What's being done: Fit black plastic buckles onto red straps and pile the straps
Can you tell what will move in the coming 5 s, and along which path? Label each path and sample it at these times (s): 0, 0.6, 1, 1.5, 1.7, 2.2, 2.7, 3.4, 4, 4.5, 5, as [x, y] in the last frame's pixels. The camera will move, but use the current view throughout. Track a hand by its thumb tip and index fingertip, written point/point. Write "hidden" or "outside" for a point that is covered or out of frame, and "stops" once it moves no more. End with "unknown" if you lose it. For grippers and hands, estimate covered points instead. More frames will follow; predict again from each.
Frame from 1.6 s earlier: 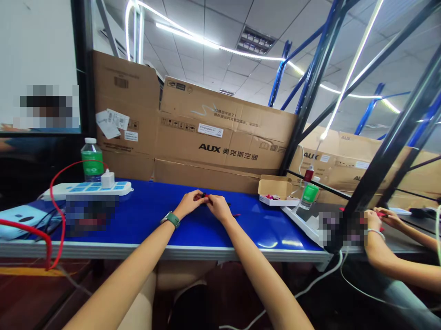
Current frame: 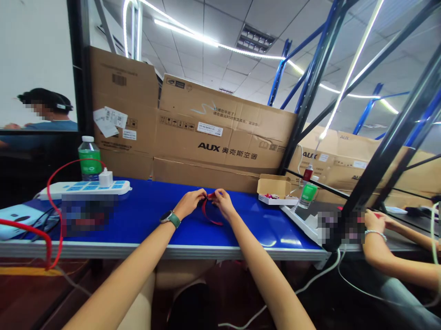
red strap: [205, 206] [204, 208] [199, 208] [198, 208] [198, 208] [200, 209] [205, 210] [205, 198] [206, 214] [211, 213] [204, 214]
left hand: [203, 197]/[208, 199] [204, 197]/[208, 198] [203, 196]/[206, 197] [203, 195]/[205, 197] [203, 196]/[206, 197] [205, 198]/[208, 198] [199, 192]/[202, 193] [203, 198]/[202, 200] [205, 201]/[208, 203] [208, 214]/[202, 214] [207, 205]/[207, 202]
right hand: [214, 191]/[215, 194] [210, 197]/[206, 194] [208, 196]/[206, 196] [208, 197]/[206, 196] [208, 197]/[206, 197] [209, 197]/[208, 194] [209, 197]/[207, 194] [207, 198]/[205, 198] [221, 204]/[217, 200] [229, 206]/[227, 202] [216, 197]/[216, 194]

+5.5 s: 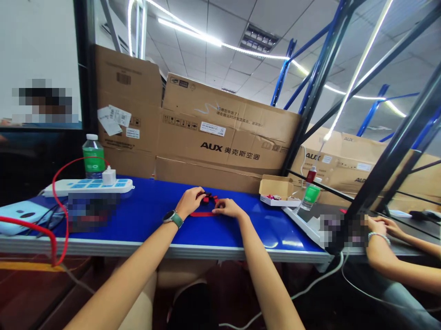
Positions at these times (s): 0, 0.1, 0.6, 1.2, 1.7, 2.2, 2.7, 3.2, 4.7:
red strap: [202, 214] [202, 214] [211, 213] [212, 214] [208, 202] [207, 204] [206, 198] [205, 205] [204, 201]
black plastic buckle: [209, 196] [208, 195] [219, 195] [216, 198] [213, 200] [212, 200] [211, 201] hidden [209, 197]
left hand: [205, 195]/[205, 195] [205, 195]/[204, 197] [212, 218]/[214, 212] [214, 219]/[216, 214] [209, 202]/[210, 205] [210, 202]/[210, 206] [208, 203]/[211, 197] [204, 209]/[205, 201] [207, 195]/[208, 195]
right hand: [213, 210]/[216, 210] [212, 213]/[214, 209] [220, 192]/[221, 192] [216, 200]/[218, 195] [215, 200]/[214, 199] [214, 201]/[214, 198] [211, 201]/[212, 202] [222, 199]/[223, 200] [210, 198]/[207, 197]

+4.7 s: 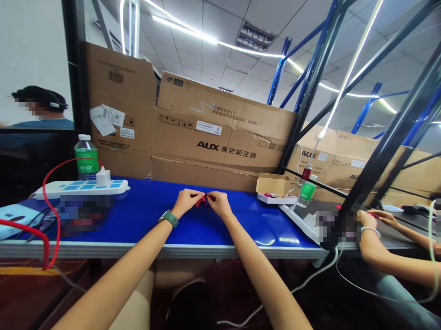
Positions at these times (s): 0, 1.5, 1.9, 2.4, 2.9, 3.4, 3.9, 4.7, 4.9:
left hand: [204, 194]/[204, 195] [203, 193]/[201, 189] [208, 201]/[205, 194] [208, 200]/[207, 195] [209, 199]/[208, 195] [206, 195]/[205, 189] [206, 197]/[204, 193] [206, 204]/[203, 195] [205, 196]/[206, 195]
right hand: [207, 197]/[204, 196] [206, 198]/[208, 193] [207, 198]/[210, 190] [206, 197]/[210, 192] [207, 195]/[209, 193] [208, 195]/[207, 193] [208, 194]/[206, 193] [205, 201]/[210, 197] [206, 198]/[213, 195]

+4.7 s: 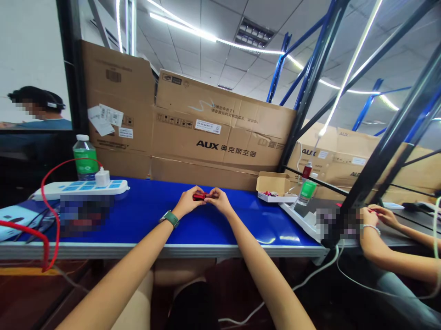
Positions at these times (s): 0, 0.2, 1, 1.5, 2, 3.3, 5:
red strap: [201, 196] [202, 195] [207, 199] [205, 198] [206, 196] [179, 191] [189, 198]
left hand: [206, 203]/[203, 193] [205, 195]/[206, 193] [205, 198]/[205, 199] [203, 195]/[204, 195] [204, 195]/[202, 196] [181, 194]/[177, 194] [186, 201]/[192, 196]
right hand: [204, 200]/[210, 196] [206, 197]/[213, 194] [208, 195]/[213, 195] [211, 193]/[211, 192] [211, 192]/[212, 191] [218, 197]/[216, 193] unknown

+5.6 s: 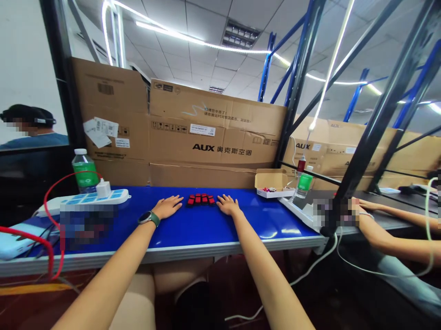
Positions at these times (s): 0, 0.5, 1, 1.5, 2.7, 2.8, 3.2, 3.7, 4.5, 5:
red strap: [191, 201] [192, 200] [187, 207] [196, 201] [193, 205] [198, 202] [200, 199] [198, 202] [198, 200] [185, 197]
black plastic buckle: [190, 205] [190, 207] [191, 209] [197, 202] [197, 204] [195, 202] [193, 200] [194, 202] [199, 202] [204, 205]
left hand: [181, 204]/[183, 199] [178, 205]/[192, 198] [184, 203]/[188, 205] [193, 204]/[196, 202] [194, 205]/[198, 201] [195, 205]/[198, 200] [195, 205]/[197, 198] [198, 207]/[198, 200] [196, 202]/[198, 197] [169, 189]/[171, 186]
right hand: [217, 202]/[218, 197] [218, 202]/[218, 197] [217, 198]/[218, 194] [202, 203]/[197, 201] [201, 204]/[201, 204] [203, 201]/[203, 203] [204, 198]/[205, 201] [204, 197]/[205, 202] [196, 207]/[198, 200] [200, 210]/[204, 206]

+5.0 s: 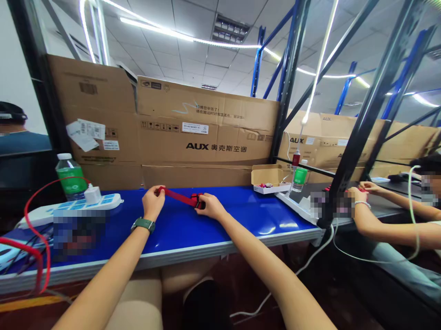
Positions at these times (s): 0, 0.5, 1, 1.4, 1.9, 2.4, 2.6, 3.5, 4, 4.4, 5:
red strap: [180, 197] [151, 198] [161, 223] [162, 210] [158, 202] [145, 217] stops
red strap with black buckle: [194, 196] [194, 196] [194, 196] [194, 196] [194, 196] [189, 201] [188, 204] [188, 204] [190, 205] [192, 203] [190, 200]
left hand: [163, 190]/[165, 187] [156, 194]/[149, 192] [163, 206]/[164, 205] [160, 203]/[162, 198] [159, 210]/[162, 204] [178, 207]/[191, 202] [183, 209]/[190, 203] [193, 209]/[195, 201] [191, 208]/[194, 202] [192, 207]/[193, 200] [190, 202]/[192, 198]
right hand: [197, 210]/[200, 205] [202, 209]/[199, 202] [200, 211]/[197, 208] [201, 209]/[198, 208] [194, 213]/[191, 208] [192, 214]/[191, 208] [194, 210]/[193, 206] [199, 204]/[196, 200] [196, 204]/[198, 204] [199, 199]/[201, 202] [192, 207]/[192, 198]

